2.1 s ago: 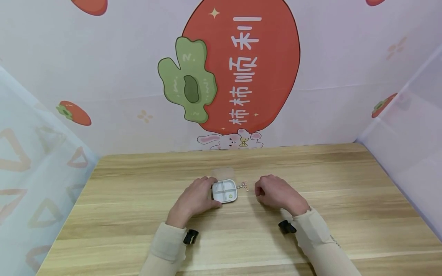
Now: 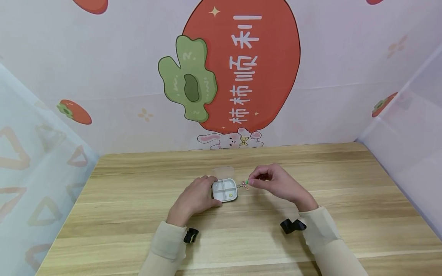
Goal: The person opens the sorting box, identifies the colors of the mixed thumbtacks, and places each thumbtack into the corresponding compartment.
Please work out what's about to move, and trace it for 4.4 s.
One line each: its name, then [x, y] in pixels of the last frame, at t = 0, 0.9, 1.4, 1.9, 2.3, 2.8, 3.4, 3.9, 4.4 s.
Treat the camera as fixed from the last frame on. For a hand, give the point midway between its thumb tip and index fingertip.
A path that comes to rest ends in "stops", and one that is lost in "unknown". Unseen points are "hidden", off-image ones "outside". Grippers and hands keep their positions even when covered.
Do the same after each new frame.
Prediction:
green thumbtack: [247, 182] [242, 185] [237, 187] [235, 191] [234, 192] stops
right hand: [246, 184] [241, 186] [236, 190] [234, 194] stops

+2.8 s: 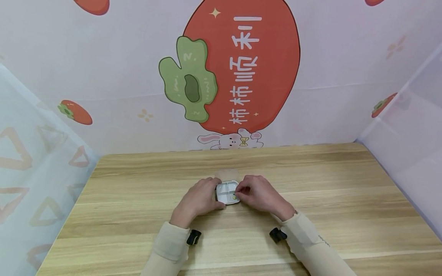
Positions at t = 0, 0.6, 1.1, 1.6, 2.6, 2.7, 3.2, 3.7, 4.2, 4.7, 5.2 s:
right hand: [233, 196] [233, 197] [233, 197] [234, 197] [235, 197] [235, 197] [237, 194] [246, 187] [249, 186] [247, 188] [246, 189]

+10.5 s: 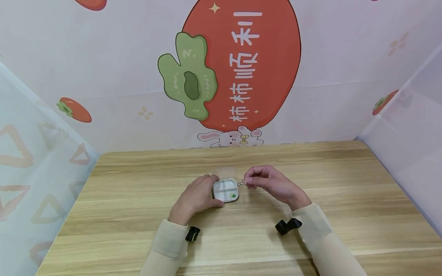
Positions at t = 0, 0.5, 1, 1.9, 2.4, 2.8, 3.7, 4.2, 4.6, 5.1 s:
yellow thumbtack: [244, 181] [238, 183] [236, 183] [235, 186] [234, 188] [234, 190] [233, 190] [233, 190] [233, 191] [231, 187]
right hand: [242, 183] [236, 184] [235, 185] [232, 189] stops

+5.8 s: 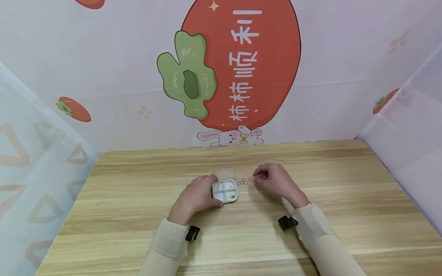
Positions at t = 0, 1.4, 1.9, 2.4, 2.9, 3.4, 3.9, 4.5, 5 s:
right hand: [252, 179] [246, 181] [243, 184] stops

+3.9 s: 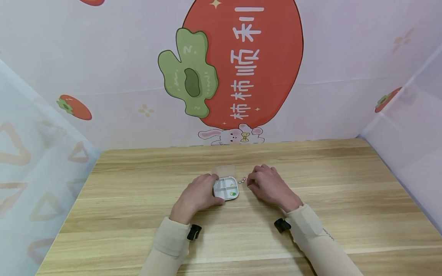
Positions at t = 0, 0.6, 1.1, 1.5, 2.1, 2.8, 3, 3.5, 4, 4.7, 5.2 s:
pink thumbtack: [244, 179] [244, 179] [244, 179] [244, 179] [244, 179] [244, 180] [243, 181] [243, 181] [243, 181] [241, 183] [238, 185]
right hand: [246, 187] [245, 188] [245, 186] [245, 185] [245, 185] [243, 185] [242, 185] [242, 184] [241, 183] [239, 185] [237, 188]

